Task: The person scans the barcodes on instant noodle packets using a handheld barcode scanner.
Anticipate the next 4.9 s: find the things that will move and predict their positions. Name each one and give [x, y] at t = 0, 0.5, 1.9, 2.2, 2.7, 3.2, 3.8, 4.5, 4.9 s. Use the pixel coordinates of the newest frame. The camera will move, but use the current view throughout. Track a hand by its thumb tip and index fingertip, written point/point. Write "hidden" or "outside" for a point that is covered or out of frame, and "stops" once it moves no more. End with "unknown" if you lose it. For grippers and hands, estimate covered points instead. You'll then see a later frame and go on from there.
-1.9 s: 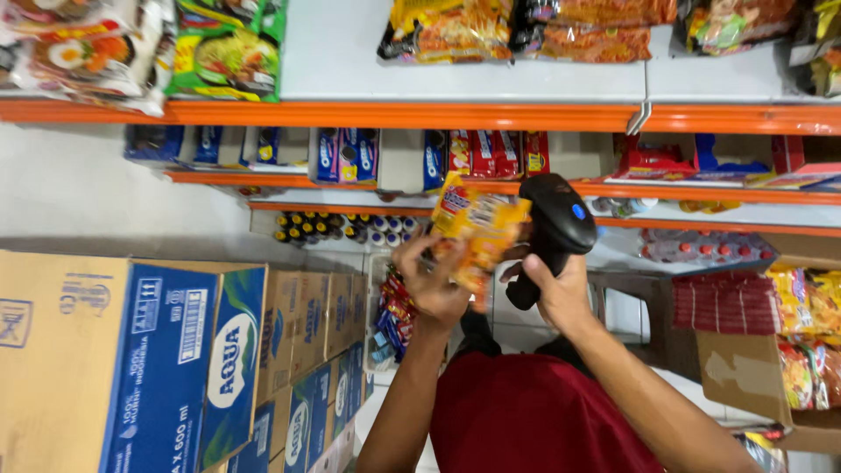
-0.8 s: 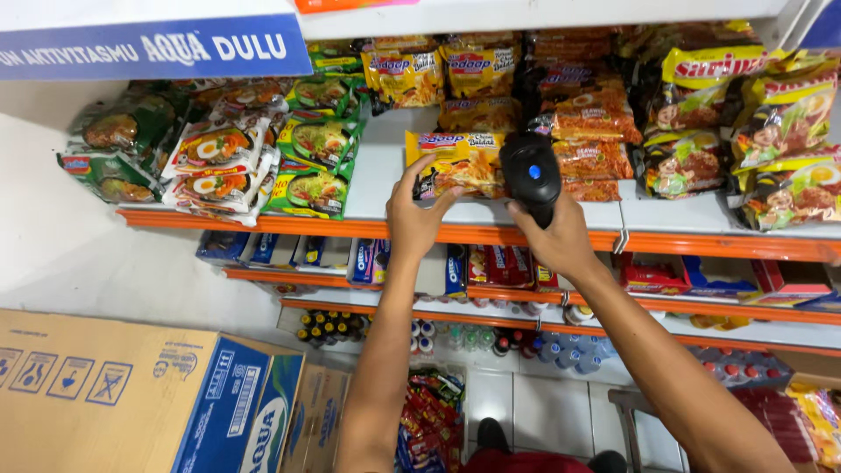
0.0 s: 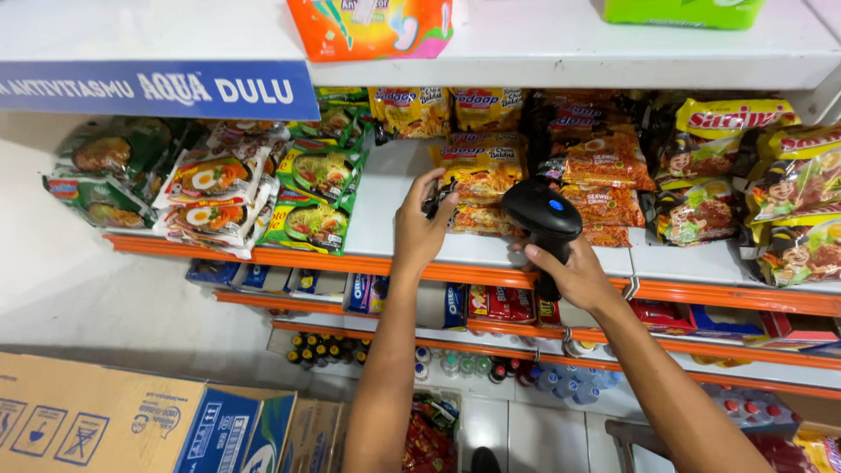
black handheld barcode scanner: [543, 217] [514, 231] outside outside outside outside outside outside [773, 400]
yellow Sedaap noodle packet: [481, 180] [484, 178] hidden hidden hidden hidden hidden hidden [456, 169]
yellow Sedaap noodle packet: hidden hidden [810, 406] [810, 406] [810, 406] [793, 394] [780, 411] [748, 407] [702, 409]
left hand: [457, 194]/[442, 171] [455, 192]/[435, 173] [777, 460]/[774, 432] [779, 462]/[776, 436] [785, 462]/[785, 441] [832, 417]/[804, 411] [776, 401]/[762, 398] [727, 399]/[716, 391] [683, 388]/[671, 367]
right hand: [529, 251]/[526, 233] [509, 264]/[509, 235] outside outside outside outside outside [804, 431]/[815, 411] [757, 434]/[752, 404]

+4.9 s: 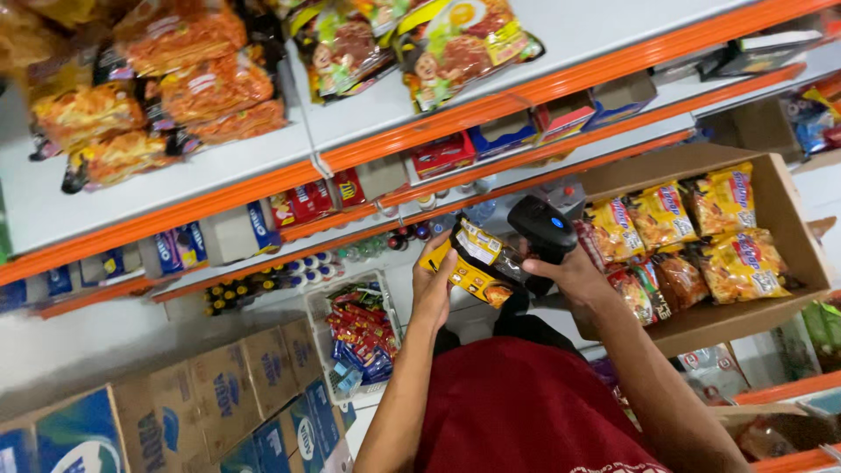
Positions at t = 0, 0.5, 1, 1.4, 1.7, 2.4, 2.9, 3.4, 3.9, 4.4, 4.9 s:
black handheld barcode scanner: [543, 230] [462, 231] [412, 245] [365, 255] [348, 257] [336, 283] [330, 289] [334, 288] [331, 291] [337, 292] [328, 294]
yellow Sedaap noodle packet: [476, 263] [427, 292] [382, 298] [347, 296] [336, 300] [308, 277] [308, 274] [311, 275] [306, 274] [310, 267] [311, 267]
left hand: [455, 250]/[453, 231] [416, 276]/[413, 264] [365, 287]/[363, 287] [333, 293]/[330, 291] [322, 292]/[321, 290] [287, 287]/[291, 289] [287, 287]/[291, 291] [292, 289]/[296, 286] [289, 288]/[295, 282] stops
right hand: [527, 267]/[529, 239] [443, 267]/[450, 252] [402, 275]/[406, 265] [361, 284]/[366, 260] [345, 286]/[350, 261] [334, 313]/[335, 314] [330, 319]/[329, 319] [325, 319]/[323, 307] [321, 320]/[320, 306] [329, 319]/[330, 313] [319, 322]/[314, 307]

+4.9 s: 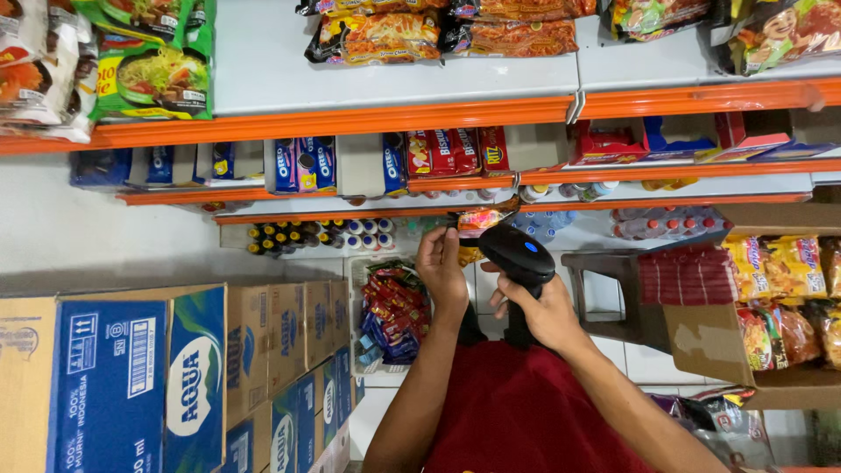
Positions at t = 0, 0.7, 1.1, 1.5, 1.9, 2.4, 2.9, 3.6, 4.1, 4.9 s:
black handheld barcode scanner: [516, 255] [518, 208] [517, 201] [525, 196] [524, 230] [512, 239] [518, 187] [544, 150] [485, 97] [429, 77]
yellow Sedaap noodle packet: [481, 223] [473, 283] [477, 282] [490, 264] [470, 226] [470, 213] [460, 223] [409, 145] [378, 32] outside
left hand: [451, 234]/[452, 230] [475, 245]/[474, 245] [480, 255]/[476, 246] [475, 241]/[472, 248] [448, 222]/[448, 231] [444, 221]/[446, 228] [494, 285]/[499, 277] [373, 183]/[340, 119] [366, 88]/outside [361, 14]/outside
right hand: [503, 282]/[491, 265] [492, 250]/[496, 229] [490, 241]/[498, 221] [506, 230]/[515, 216] [519, 252]/[508, 251] [505, 265]/[497, 263] [498, 208]/[489, 198] [502, 175]/[511, 126] [454, 136]/[463, 106] [417, 116]/[418, 62]

